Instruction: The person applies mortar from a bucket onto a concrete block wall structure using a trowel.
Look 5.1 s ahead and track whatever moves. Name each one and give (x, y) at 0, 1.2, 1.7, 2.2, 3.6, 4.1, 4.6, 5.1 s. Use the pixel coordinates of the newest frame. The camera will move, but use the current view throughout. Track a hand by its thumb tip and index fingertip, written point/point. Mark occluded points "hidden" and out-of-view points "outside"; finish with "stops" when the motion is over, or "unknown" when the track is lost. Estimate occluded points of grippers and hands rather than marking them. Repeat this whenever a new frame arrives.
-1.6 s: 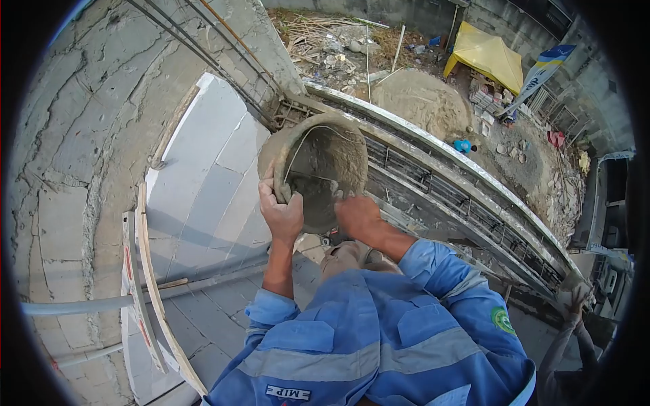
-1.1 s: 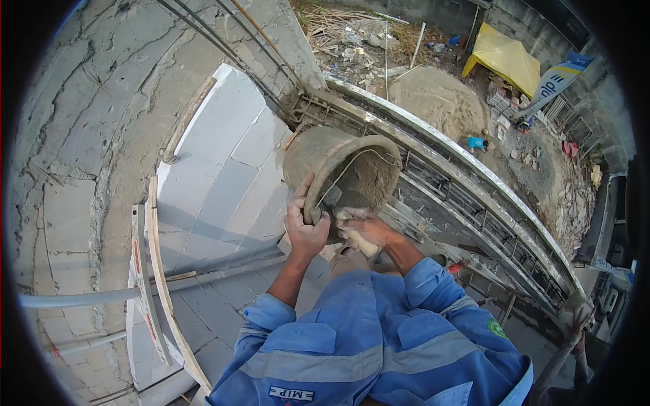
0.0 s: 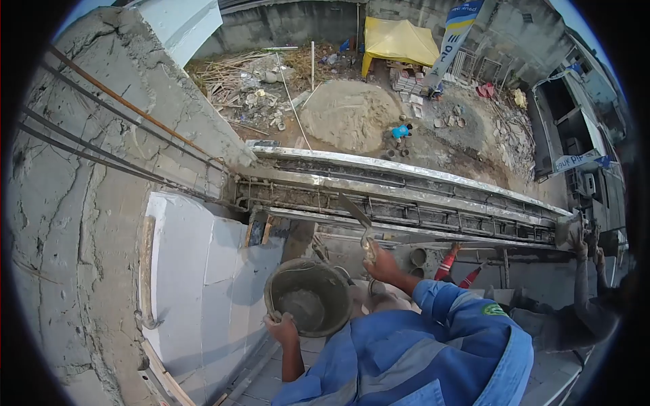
trowel with wooden handle: (363, 228) (443, 348) (395, 371) (406, 367) (422, 356) (473, 296) (450, 235) (430, 175)
orange bucket with yellow handle: hidden (421, 312) (421, 312) (424, 313) (437, 306) (444, 289) (399, 271) (394, 229)
left hand: (288, 315)/(278, 314) (395, 278)/(386, 273) (424, 324)/(418, 310) (432, 312)/(426, 317) (444, 300)/(440, 308) (441, 282)/(443, 283) (370, 293)/(360, 295) (387, 239)/(382, 232)
right hand: (365, 264)/(372, 242) (431, 352)/(431, 352) (386, 373)/(385, 373) (397, 369)/(396, 370) (412, 358)/(411, 360) (452, 317)/(454, 313) (437, 282)/(438, 267) (426, 220)/(426, 211)

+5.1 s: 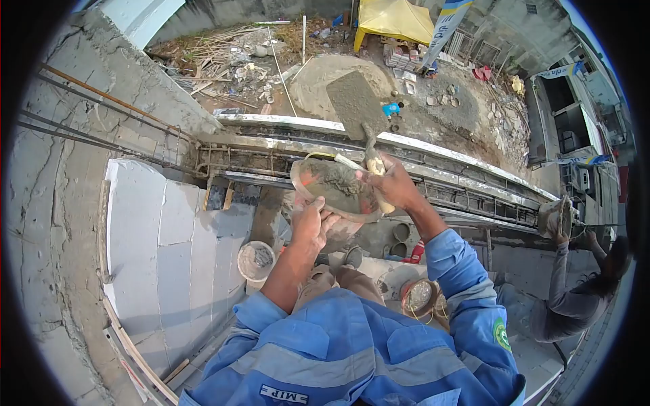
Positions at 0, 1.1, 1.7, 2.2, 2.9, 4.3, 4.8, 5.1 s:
trowel with wooden handle: (366, 128) (391, 101) (337, 79) (320, 76) (368, 99) (466, 153) (407, 158) (374, 168)
orange bucket with yellow handle: (337, 191) (345, 163) (301, 148) (292, 138) (323, 145) (410, 160) (370, 179) (356, 174)
left hand: (322, 199)/(321, 192) (302, 196)/(323, 185) (265, 179)/(275, 180) (260, 161)/(264, 169) (298, 167)/(289, 168) (387, 170)/(375, 164) (342, 187)/(331, 177) (336, 168)/(326, 160)
right hand: (359, 178)/(364, 169) (377, 114)/(379, 115) (321, 101)/(333, 100) (309, 96)/(322, 97) (353, 111)/(365, 105) (450, 156)/(452, 161) (387, 183)/(399, 181) (349, 199)/(355, 190)

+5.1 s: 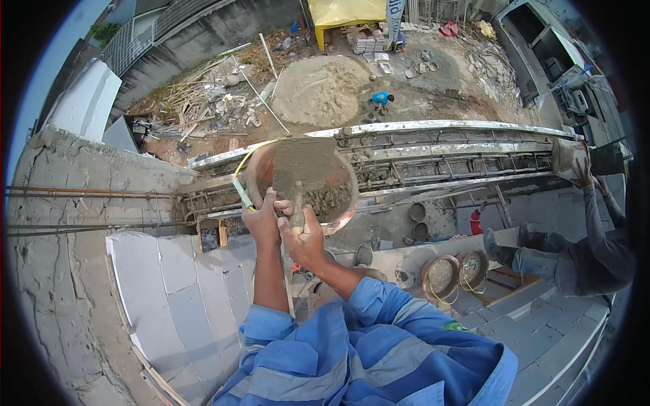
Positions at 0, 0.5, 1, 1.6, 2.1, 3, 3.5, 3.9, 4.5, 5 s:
trowel with wooden handle: (301, 181) (320, 190) (307, 201) (296, 180) (307, 165) (325, 178) (308, 210) (266, 207) (342, 184) (215, 206)
orange bucket with yellow handle: (303, 187) (285, 189) (302, 192) (295, 187) (292, 189) (298, 190) (301, 190) (261, 186) (201, 246) (219, 222)
left hand: (268, 192)/(262, 187) (250, 197)/(244, 186) (277, 195)/(278, 177) (268, 186)/(266, 171) (272, 188)/(270, 171) (278, 193)/(276, 176) (277, 195)/(277, 177) (226, 209)/(222, 200) (185, 278)/(180, 268) (193, 255)/(184, 239)
right hand: (284, 219)/(289, 207) (351, 226)/(351, 205) (306, 217)/(308, 210) (309, 199)/(312, 191) (312, 186)/(315, 185) (336, 207)/(339, 203) (315, 230)/(314, 225) (281, 238)/(279, 227) (345, 218)/(350, 199) (235, 227)/(233, 212)

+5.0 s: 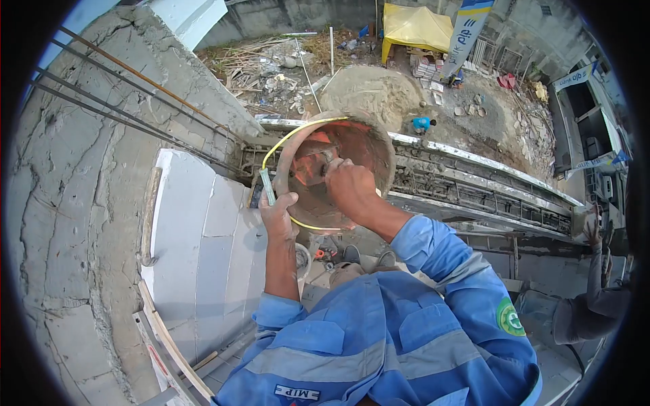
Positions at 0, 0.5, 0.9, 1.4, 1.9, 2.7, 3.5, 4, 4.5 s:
trowel with wooden handle: (327, 158) (351, 186) (351, 177) (342, 161) (344, 192) (428, 212) (427, 323) (426, 330) (437, 318)
orange bucket with yellow handle: (333, 173) (341, 173) (334, 152) (325, 154) (340, 148) (316, 218) (399, 15) (455, 119) hidden
left hand: (290, 196)/(280, 178) (296, 176)/(289, 160) (307, 155)/(299, 141) (309, 165)/(298, 145) (325, 187)/(319, 153) (287, 221)/(277, 209) (401, 136)/(401, 133) (350, 276)/(347, 269) (393, 292)/(387, 283)
right hand: (341, 185)/(342, 171) (369, 208)/(364, 186) (364, 191)/(366, 181) (367, 188)/(368, 175) (345, 210)/(344, 209) (414, 242)/(424, 234) (412, 329)/(410, 333) (427, 330)/(422, 333) (450, 322)/(448, 321)

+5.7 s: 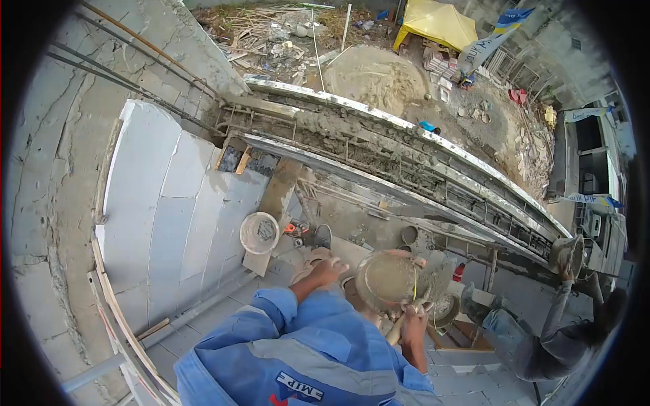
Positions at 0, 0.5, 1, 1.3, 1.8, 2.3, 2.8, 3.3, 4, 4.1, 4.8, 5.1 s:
trowel with wooden handle: (406, 310) (376, 109) (366, 139) (444, 180) (396, 212) (350, 181) (311, 109) (297, 97) (293, 71) (283, 63) (292, 61) (289, 61)
orange bucket with yellow handle: (390, 281) (360, 180) (334, 135) (337, 138) (336, 133) (335, 127) (262, 111) (248, 109) (252, 102) (247, 101) (254, 97) (249, 100)
left hand: (346, 268)/(338, 257) (305, 197)/(325, 194) (297, 161)/(291, 160) (328, 205)/(329, 173) (321, 177)/(318, 172) (307, 154)/(301, 149) (230, 109)/(223, 112) (211, 97)/(206, 91) (197, 86)/(196, 89) (192, 88)/(191, 91) (196, 85)/(193, 84) (194, 92)/(191, 92)
right hand: (408, 304)/(405, 302) (373, 189)/(380, 183) (352, 184)/(353, 178) (402, 201)/(403, 197) (380, 224)/(378, 222) (351, 174)/(343, 161) (299, 106)/(292, 111) (284, 99)/(278, 107) (280, 81)/(270, 87) (276, 78)/(266, 85) (282, 73)/(273, 82) (283, 75)/(277, 82)

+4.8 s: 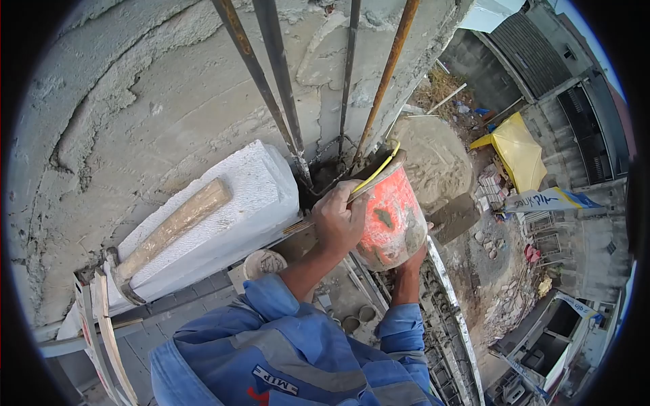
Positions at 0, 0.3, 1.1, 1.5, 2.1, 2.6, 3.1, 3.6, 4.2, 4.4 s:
trowel with wooden handle: (447, 221) (443, 213) (450, 327) (454, 322) (401, 267) (357, 209) (351, 206) (353, 205) (355, 205) (343, 199)
orange bucket with yellow handle: (384, 213) (376, 208) (396, 270) (395, 274) (408, 294) (402, 286) (394, 281) (427, 273) (396, 282) (401, 280)
left hand: (366, 194)/(362, 187) (353, 195)/(348, 188) (369, 328)/(379, 323) (370, 282)/(350, 253) (416, 322)/(427, 301) (413, 327)/(424, 304) (414, 307)/(414, 294) (414, 316)/(413, 301) (411, 297)/(417, 277) (410, 287)/(412, 267)
right hand: (430, 226)/(411, 213) (428, 224)/(413, 213) (436, 324)/(424, 330) (421, 334)/(430, 332) (391, 315)/(409, 293) (355, 242)/(362, 240) (356, 229)/(359, 224) (339, 217)/(343, 215) (371, 230)/(371, 227) (348, 226)/(348, 222)

